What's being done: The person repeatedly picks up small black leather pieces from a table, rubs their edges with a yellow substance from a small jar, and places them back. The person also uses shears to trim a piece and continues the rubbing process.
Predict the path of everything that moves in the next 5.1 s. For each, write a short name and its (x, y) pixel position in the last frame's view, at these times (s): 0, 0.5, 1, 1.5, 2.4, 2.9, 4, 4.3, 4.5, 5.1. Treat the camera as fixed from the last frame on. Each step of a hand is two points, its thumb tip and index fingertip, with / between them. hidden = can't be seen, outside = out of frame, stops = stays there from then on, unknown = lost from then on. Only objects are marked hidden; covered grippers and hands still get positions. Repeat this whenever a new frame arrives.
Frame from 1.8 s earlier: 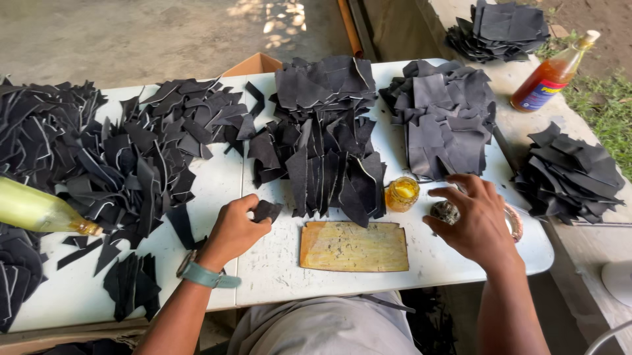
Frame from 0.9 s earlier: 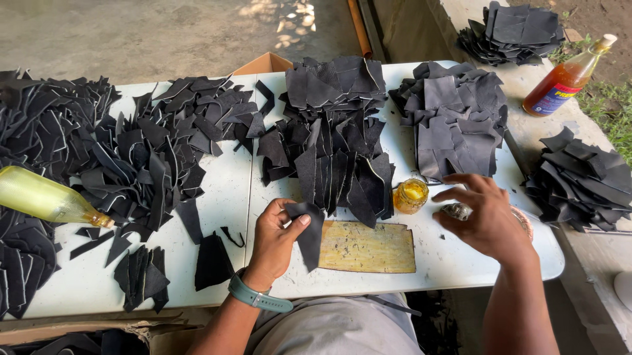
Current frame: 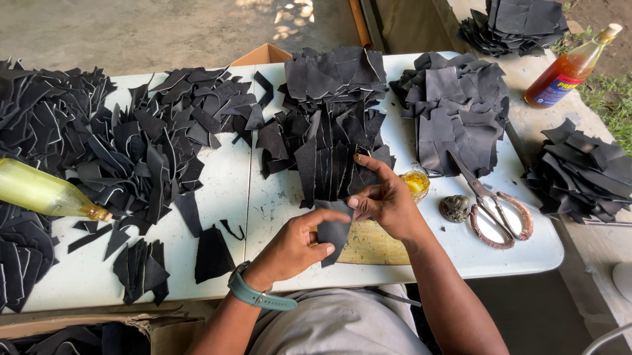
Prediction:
tapered black leather piece: (333, 229) (326, 236) (315, 233) (313, 236) (319, 227) (322, 227) (318, 216) (316, 214) (316, 207) (317, 200)
left hand: (335, 250)/(350, 219) (329, 236)/(337, 205) (324, 216)/(323, 201) (322, 211)/(322, 202) (314, 210)/(306, 202) (319, 223)/(318, 199) (319, 225)/(317, 209) (318, 222)/(316, 211) (322, 230)/(322, 205) (325, 232)/(322, 197)
right hand: (350, 201)/(358, 160) (391, 215)/(379, 190) (364, 245)/(346, 218) (355, 245)/(343, 218) (368, 262)/(355, 234) (354, 263)/(342, 230) (418, 200)/(418, 183) (417, 193)/(422, 178) (404, 244)/(383, 197) (359, 269)/(343, 236)

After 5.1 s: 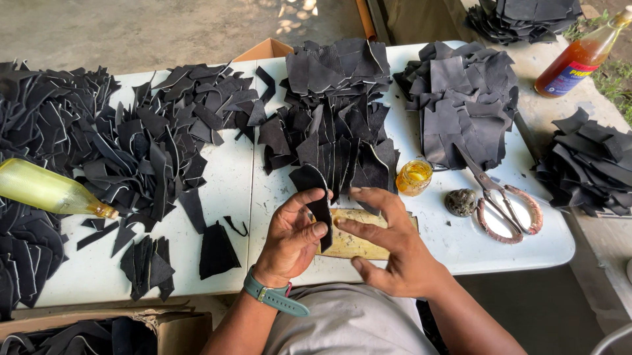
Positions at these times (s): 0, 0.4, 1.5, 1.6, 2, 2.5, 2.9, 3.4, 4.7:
tapered black leather piece: (315, 197) (310, 200) (304, 202) (295, 197) (254, 185) hidden hidden hidden hidden
left hand: (323, 229)/(321, 193) (319, 225)/(315, 191) (315, 221)/(311, 193) (304, 220)/(298, 192) (257, 197)/(227, 168) (267, 139)/(278, 136) (245, 134)/(266, 123) (231, 136)/(266, 107) (250, 175)/(259, 167)
right hand: (358, 266)/(341, 232) (354, 287)/(341, 263) (349, 272)/(335, 236) (346, 289)/(332, 265) (378, 255)/(370, 228) (377, 253)/(371, 224) (379, 244)/(374, 217) (359, 234)/(356, 204) (395, 238)/(396, 208)

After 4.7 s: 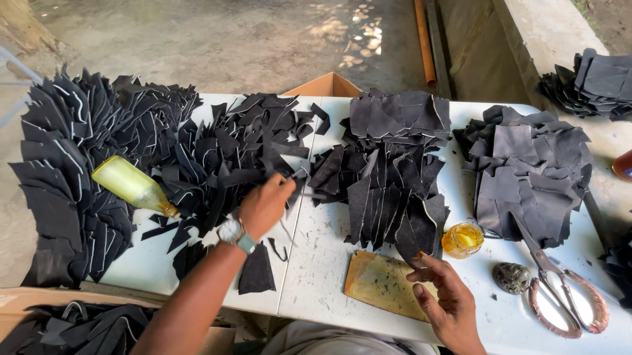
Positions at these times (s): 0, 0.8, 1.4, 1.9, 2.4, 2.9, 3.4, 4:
rectangular black leather strip: hidden hidden (293, 201) (306, 212) (344, 220) (351, 286) (347, 287) (341, 284)
bunch of black leather scraps: (284, 182) (265, 248) (265, 236) stops
left hand: (280, 194)/(289, 187) (289, 233)/(284, 221) (271, 215)/(273, 209) (298, 233)/(291, 187) (343, 235)/(329, 193) (356, 279)/(366, 260) (343, 268)/(352, 239) (340, 264)/(347, 236)
right hand: (416, 289)/(423, 257) (432, 251)/(434, 222) (444, 250)/(448, 229) (474, 255)/(482, 229) (345, 265)/(366, 218) (377, 256)/(402, 203) (371, 306)/(370, 256) (367, 310)/(359, 271)

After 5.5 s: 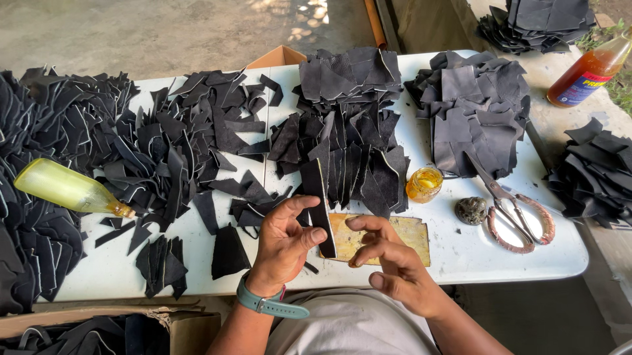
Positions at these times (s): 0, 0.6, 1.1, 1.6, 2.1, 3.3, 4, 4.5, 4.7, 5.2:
rectangular black leather strip: (318, 207) (321, 208) (327, 214) (322, 211) (319, 209) (264, 195) (288, 144) stops
pointed black leather piece: hidden hidden hidden hidden hidden (299, 206) (299, 206) (298, 203) (300, 207) (313, 213)
left hand: (323, 233)/(318, 200) (329, 238)/(323, 195) (325, 241)/(326, 201) (328, 231)/(326, 202) (326, 228)/(319, 201) (272, 204)/(265, 195) (287, 167)/(288, 161) (296, 194)/(291, 186) (291, 197)/(284, 181) (308, 211)/(311, 196)
right hand: (370, 282)/(355, 264) (363, 275)/(348, 235) (363, 271)/(336, 250) (362, 272)/(346, 240) (365, 278)/(346, 244) (434, 214)/(464, 165) (420, 215)/(429, 183) (438, 195)/(441, 183) (431, 200)/(432, 184) (429, 206)/(423, 185)

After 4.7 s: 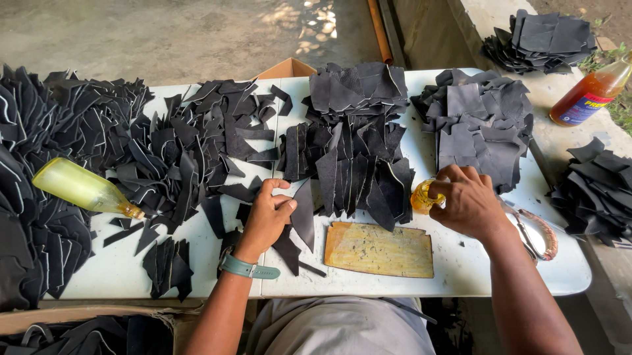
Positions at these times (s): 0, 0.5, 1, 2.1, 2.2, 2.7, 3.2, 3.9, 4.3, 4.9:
pointed black leather piece: (303, 213) (317, 219) (329, 245) (344, 254) (342, 252) (346, 255) (341, 232) (334, 207) stops
left hand: (294, 203)/(288, 187) (311, 217)/(314, 202) (325, 225)/(328, 204) (342, 233)/(347, 209) (339, 230)/(343, 207) (341, 238)/(346, 212) (333, 234)/(335, 206) (334, 234)/(323, 186) (337, 238)/(330, 188) (330, 237)/(328, 190)
right hand: (431, 210)/(433, 194) (430, 216)/(424, 196) (443, 240)/(435, 205) (376, 292)/(356, 257) (374, 306)/(357, 281) (372, 255)/(374, 207) (411, 268)/(380, 220) (367, 291)/(355, 246) (358, 280)/(351, 237) (366, 308)/(352, 282)

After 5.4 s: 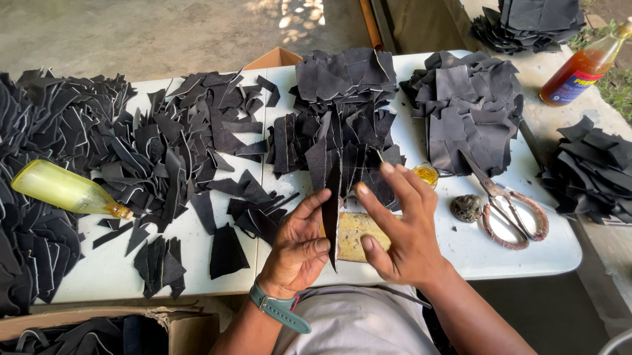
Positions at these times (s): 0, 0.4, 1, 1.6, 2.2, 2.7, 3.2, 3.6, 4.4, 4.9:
pointed black leather piece: (331, 215) (329, 204) (338, 228) (343, 216) (338, 211) (296, 196) (281, 140) hidden hidden hidden
long angular black leather piece: hidden hidden hidden hidden hidden (288, 240) (288, 240) (288, 240) (298, 218) (312, 211)
left hand: (326, 243)/(329, 191) (327, 237)/(327, 188) (328, 258)/(338, 204) (346, 252)/(344, 206) (340, 238)/(339, 203) (278, 195)/(283, 185) (267, 135)/(278, 129) (286, 220)/(305, 206) (290, 205)/(287, 209) (306, 208)/(292, 185)
right hand: (362, 237)/(360, 190) (353, 292)/(333, 255) (363, 224)/(360, 186) (371, 217)/(364, 171) (416, 219)/(400, 174) (419, 218)/(420, 173) (438, 221)/(440, 181) (420, 222)/(421, 183) (399, 224)/(398, 186) (331, 249)/(344, 196)

